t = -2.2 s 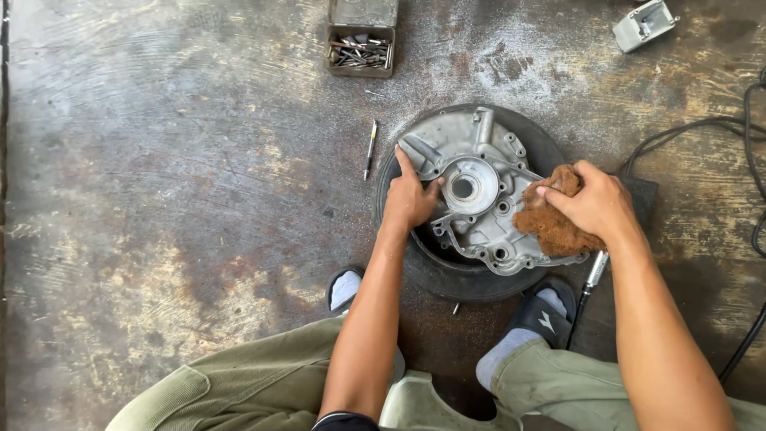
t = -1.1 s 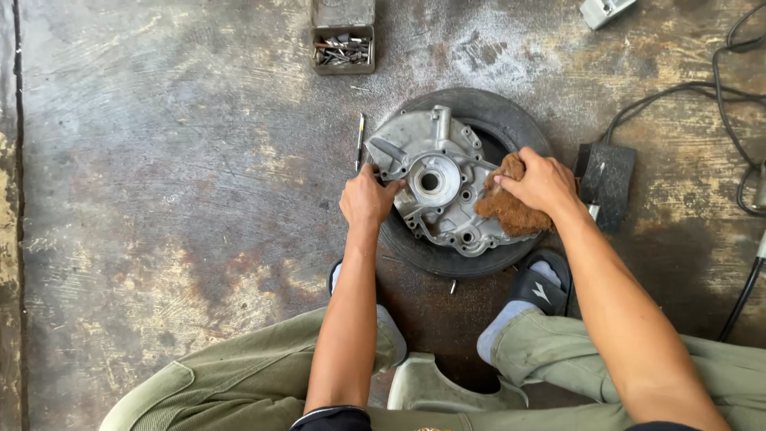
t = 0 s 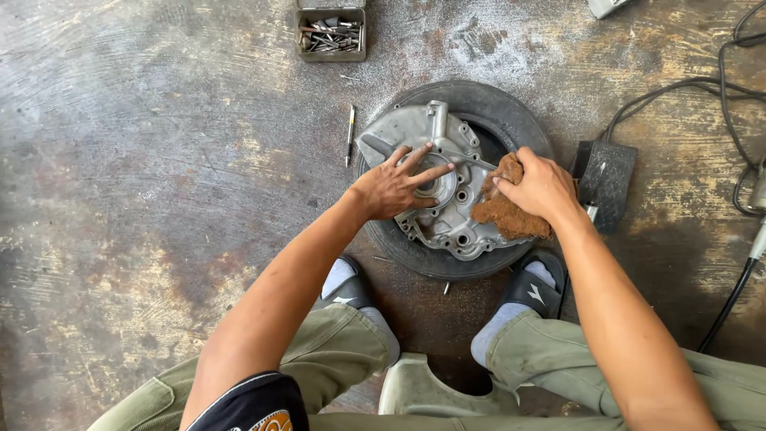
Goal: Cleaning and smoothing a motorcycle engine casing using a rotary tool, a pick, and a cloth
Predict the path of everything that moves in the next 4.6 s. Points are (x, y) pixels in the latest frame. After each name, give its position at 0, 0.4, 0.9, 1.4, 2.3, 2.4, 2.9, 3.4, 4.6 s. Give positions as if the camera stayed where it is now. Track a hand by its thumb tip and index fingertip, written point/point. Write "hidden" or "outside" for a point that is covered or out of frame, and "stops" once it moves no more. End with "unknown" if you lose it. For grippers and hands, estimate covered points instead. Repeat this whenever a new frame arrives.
grey aluminium engine casing: (445, 187) (446, 189) (445, 181) (435, 202) (457, 202) stops
brown cloth: (507, 206) (469, 172) (498, 173) (520, 157) (487, 90) (462, 69) (493, 74) (595, 162) (588, 260)
short metal burr bit: (347, 78) (347, 78) (347, 78) (347, 78) hidden hidden hidden (483, 137) (535, 209)
left hand: (409, 199)/(432, 202) (391, 141)/(358, 99) (392, 149)/(364, 127) (420, 204)/(360, 140) (343, 121)/(341, 120) (336, 104)/(340, 99) (340, 95)/(339, 92) (460, 150)/(456, 138) (525, 215)/(514, 217)
right hand: (505, 182)/(519, 172) (471, 165)/(476, 148) (438, 200)/(445, 198) (535, 139)/(532, 123) (517, 82)/(524, 72) (486, 47)/(485, 34) (517, 12)/outside (639, 121)/(633, 81) (474, 261)/(488, 243)

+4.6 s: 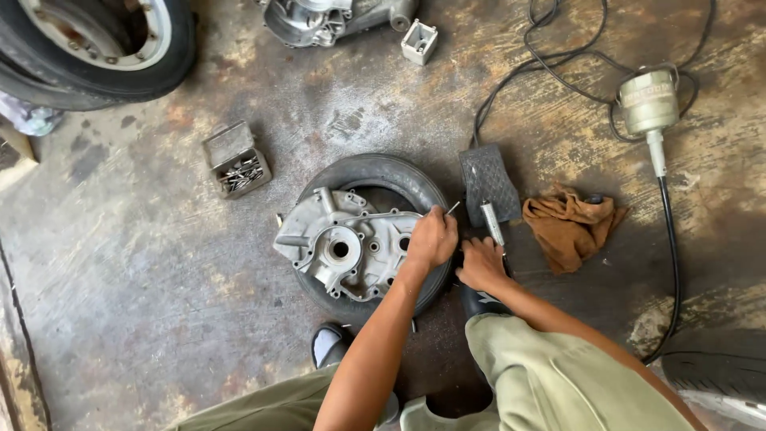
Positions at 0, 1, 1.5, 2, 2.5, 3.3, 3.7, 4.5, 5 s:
silver rotary tool handpiece: (492, 224) (484, 216) (489, 202) (487, 196) (491, 191) (503, 203) (504, 202) (500, 194) (495, 192)
black-handled chuck key: hidden (540, 218) (519, 205) (516, 202) (521, 204) (525, 221) (527, 219) (529, 206) (531, 203)
long metal burr bit: hidden hidden (479, 162) (490, 156) (501, 156) (524, 169) (526, 169) (517, 159) (507, 156)
left hand: (448, 217)/(445, 221) (495, 229)/(470, 216) (489, 211)/(475, 211) (485, 209)/(478, 210) (489, 208)/(484, 210) (506, 217)/(496, 214) (511, 212)/(503, 198) (507, 201)/(493, 198) (493, 196)/(483, 199)
right hand: (459, 270)/(466, 248) (546, 229)/(553, 223) (526, 212)/(521, 204) (521, 205)/(512, 208) (526, 207)/(519, 210) (523, 223)/(531, 228) (524, 225)/(534, 215) (529, 218)/(538, 199) (541, 212)/(545, 203)

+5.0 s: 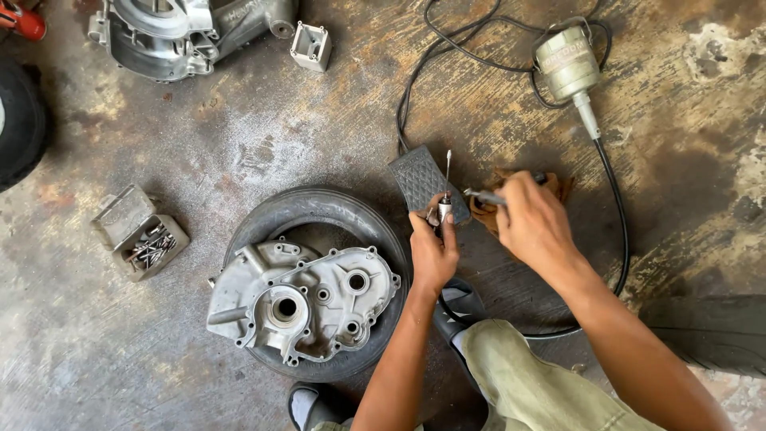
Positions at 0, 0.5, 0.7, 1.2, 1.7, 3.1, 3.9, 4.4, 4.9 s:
silver rotary tool handpiece: (445, 218) (450, 220) (446, 219) (456, 221) (457, 222) (453, 231) (454, 227) (446, 223) (443, 224)
black-handled chuck key: (488, 198) (505, 147) (484, 161) (472, 179) (485, 177) (474, 173) (474, 180) (495, 180) (483, 215)
short metal burr bit: hidden hidden hidden (445, 207) (459, 197) (457, 200) (455, 198) (444, 194) (441, 194)
long metal burr bit: (449, 168) (483, 148) (484, 149) (489, 154) stops
left hand: (445, 210)/(436, 217) (450, 217)/(436, 223) (445, 217)/(435, 222) (463, 218)/(449, 209) (457, 220)/(459, 201) (456, 230)/(456, 210) (457, 228)/(457, 208) (446, 222)/(446, 204) (443, 222)/(442, 202)
right hand: (501, 204)/(504, 195) (479, 152)/(486, 162) (478, 172)/(486, 176) (451, 198)/(452, 199) (467, 198)/(460, 176) (462, 196)/(465, 205) (463, 194)/(464, 197) (482, 199)/(481, 176) (485, 222)/(490, 215)

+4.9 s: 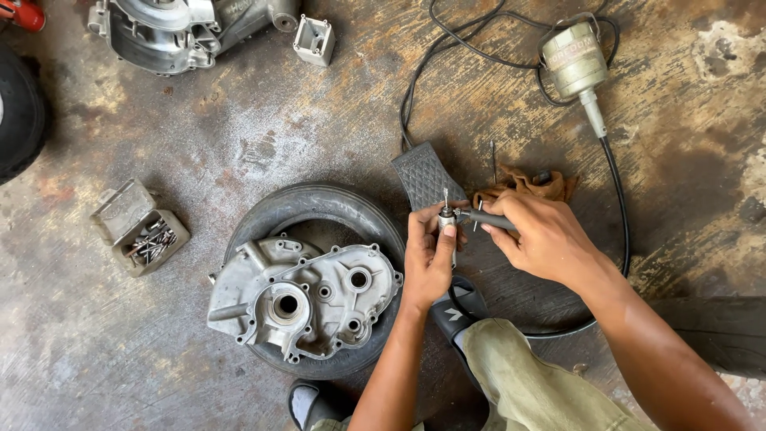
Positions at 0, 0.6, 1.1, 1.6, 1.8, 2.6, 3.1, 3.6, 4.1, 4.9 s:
silver rotary tool handpiece: (448, 227) (452, 229) (458, 229) (459, 229) (456, 228) (459, 224) (463, 225) (439, 218) (417, 232) (346, 272)
black-handled chuck key: (488, 219) (482, 218) (495, 216) (490, 216) (494, 220) (478, 219) (481, 223) (499, 234) (527, 232) (527, 232)
short metal burr bit: (445, 198) (453, 199) (462, 197) (466, 198) (460, 197) (462, 198) (469, 202) (431, 185) (300, 201) (281, 243)
left hand: (447, 225)/(446, 205) (452, 227)/(451, 207) (461, 225)/(460, 206) (465, 226)/(462, 207) (459, 227)/(458, 208) (458, 217)/(455, 215) (468, 219)/(455, 223) (447, 211)/(437, 199) (374, 223)/(365, 178) (291, 291)/(329, 277)
right hand: (490, 227)/(495, 219) (490, 223)/(482, 211) (490, 219)/(493, 209) (490, 214)/(489, 209) (486, 242)/(490, 206) (478, 223)/(487, 210) (488, 218)/(495, 224) (499, 245)/(505, 224) (541, 340)/(499, 287) (331, 274)/(312, 253)

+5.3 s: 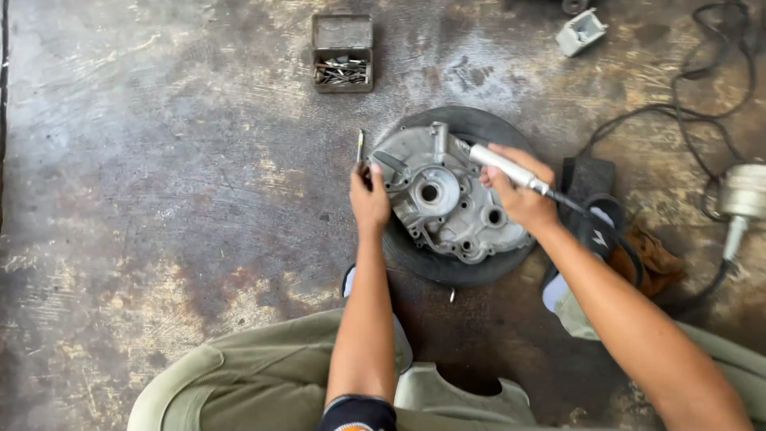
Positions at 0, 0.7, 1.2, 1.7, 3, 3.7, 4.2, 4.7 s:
silver rotary tool handpiece: (505, 168) (465, 192) (459, 191) (454, 193) (452, 202) (451, 204) (455, 197) (455, 196)
short metal burr bit: (461, 144) (432, 173) (427, 168) (425, 171) (423, 181) (419, 187) (422, 179) (422, 180)
left hand: (377, 165)/(363, 164) (377, 184)/(387, 179) stops
right hand: (487, 166)/(487, 145) (454, 193)/(452, 180) (447, 189)/(454, 180) (444, 192)/(448, 183) (441, 205)/(445, 192) (440, 205)/(441, 194) (442, 197)/(446, 187) (442, 196)/(446, 189)

